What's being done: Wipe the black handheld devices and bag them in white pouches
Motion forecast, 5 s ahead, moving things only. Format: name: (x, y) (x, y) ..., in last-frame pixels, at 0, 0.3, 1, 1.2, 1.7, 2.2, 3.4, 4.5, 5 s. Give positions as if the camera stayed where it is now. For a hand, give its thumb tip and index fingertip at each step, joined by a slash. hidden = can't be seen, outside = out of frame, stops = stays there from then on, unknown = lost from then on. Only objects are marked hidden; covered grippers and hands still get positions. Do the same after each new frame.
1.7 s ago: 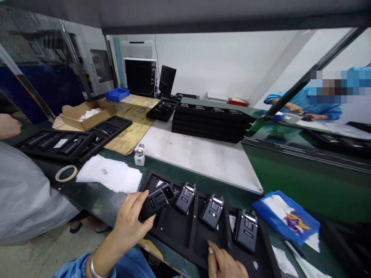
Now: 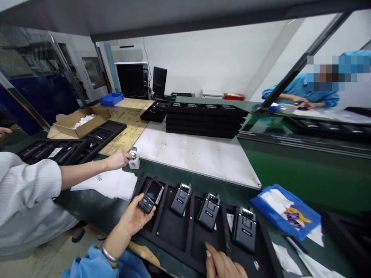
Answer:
black handheld device: (181, 199) (181, 199) (181, 199) (181, 199) (184, 198) (183, 224) (180, 205) stops
black handheld device: (209, 212) (209, 212) (209, 212) (209, 212) (209, 212) (209, 212) (209, 212) (217, 218) (229, 246)
left hand: (145, 194)/(150, 198) (146, 192)/(153, 196) (148, 211)/(141, 200) (164, 215)/(158, 194) (181, 207)/(176, 185) (173, 228)/(172, 209) (174, 205)/(181, 211) (218, 231)/(211, 197) (218, 248)/(225, 224)

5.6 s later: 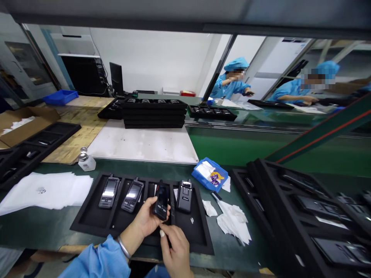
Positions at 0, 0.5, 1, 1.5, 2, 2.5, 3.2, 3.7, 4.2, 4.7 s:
black handheld device: (184, 196) (184, 196) (184, 196) (185, 190) (177, 230) (172, 227) (174, 231) (173, 229) (173, 233) (175, 218)
left hand: (158, 196)/(166, 201) (155, 198)/(163, 204) (152, 227)/(152, 220) (154, 233)/(154, 228) (171, 247)/(176, 209) (173, 249)/(177, 211) (167, 238)/(170, 205) (160, 234)/(165, 202) (161, 241)/(167, 206) (175, 215)/(170, 197)
right hand: (165, 234)/(159, 226) (162, 234)/(156, 228) (181, 215)/(184, 204) (182, 197)/(194, 182) (173, 240)/(188, 220) (176, 244)/(189, 215) (179, 248)/(195, 218) (178, 248)/(194, 215) (178, 251)/(194, 220) (178, 236)/(192, 212)

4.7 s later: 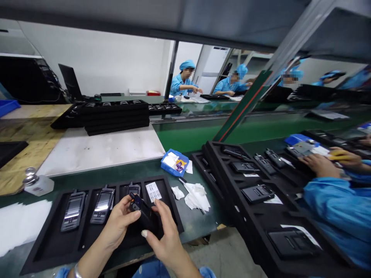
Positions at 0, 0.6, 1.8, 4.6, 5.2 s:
black handheld device: (144, 214) (152, 190) (154, 194) stops
small white wiping cloth: (177, 192) (177, 192) (177, 192) (176, 193) (149, 186)
left hand: (140, 211)/(138, 196) (156, 184)/(140, 174) (143, 203)/(141, 187) unknown
right hand: (148, 230)/(157, 203) (152, 204)/(159, 187) (154, 202)/(161, 187) (179, 193)/(176, 192) (156, 190)/(150, 191)

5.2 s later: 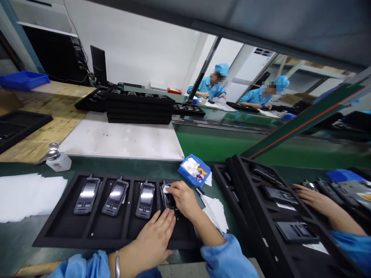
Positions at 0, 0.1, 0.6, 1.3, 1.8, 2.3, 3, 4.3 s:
small white wiping cloth: (166, 188) (169, 204) (172, 199) (168, 190) (165, 185) (177, 203) (169, 203) (138, 187)
left hand: (176, 254)/(177, 218) (176, 254)/(176, 219) (176, 252)/(177, 218) (175, 252)/(177, 219) (174, 253)/(177, 219) (176, 252)/(177, 219) (174, 251)/(176, 226) (151, 249)/(151, 218)
right hand: (173, 194)/(165, 193) (175, 202)/(166, 201) (175, 196)/(168, 199) (170, 190)/(163, 192) (166, 186)/(161, 189) (181, 201)/(172, 202) (176, 207)/(168, 207) (149, 190)/(140, 191)

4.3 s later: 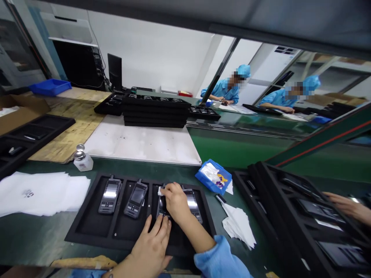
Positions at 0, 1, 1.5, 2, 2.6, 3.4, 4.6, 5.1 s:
small white wiping cloth: (161, 191) (167, 213) (160, 210) (137, 188) (129, 209) (134, 187) (121, 189) (106, 185)
left hand: (173, 255)/(172, 223) (173, 255)/(172, 224) (175, 258)/(171, 227) (136, 236)/(138, 219) (136, 237)/(136, 219) (135, 235)/(137, 219) (116, 235)/(122, 215) (111, 231)/(112, 211)
right hand: (169, 194)/(160, 194) (176, 212)/(165, 210) (166, 209)/(158, 207) (146, 189)/(137, 190) (137, 201)/(128, 202) (139, 186)/(131, 189) (126, 187)/(118, 190) (111, 190)/(102, 194)

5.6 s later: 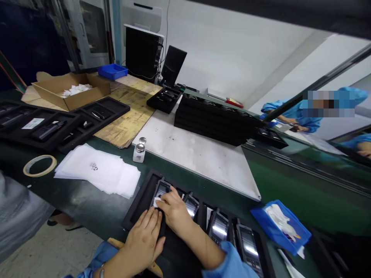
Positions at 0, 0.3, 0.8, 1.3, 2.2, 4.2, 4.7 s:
black handheld device: (249, 249) (249, 249) (249, 249) (249, 249) (249, 249) (249, 249) (247, 239)
small white wiping cloth: (157, 202) (160, 184) (162, 204) (156, 200) outside outside outside
right hand: (162, 203)/(155, 202) (166, 183)/(158, 186) (170, 205)/(160, 202) (164, 204)/(152, 203) outside outside outside/(270, 276)

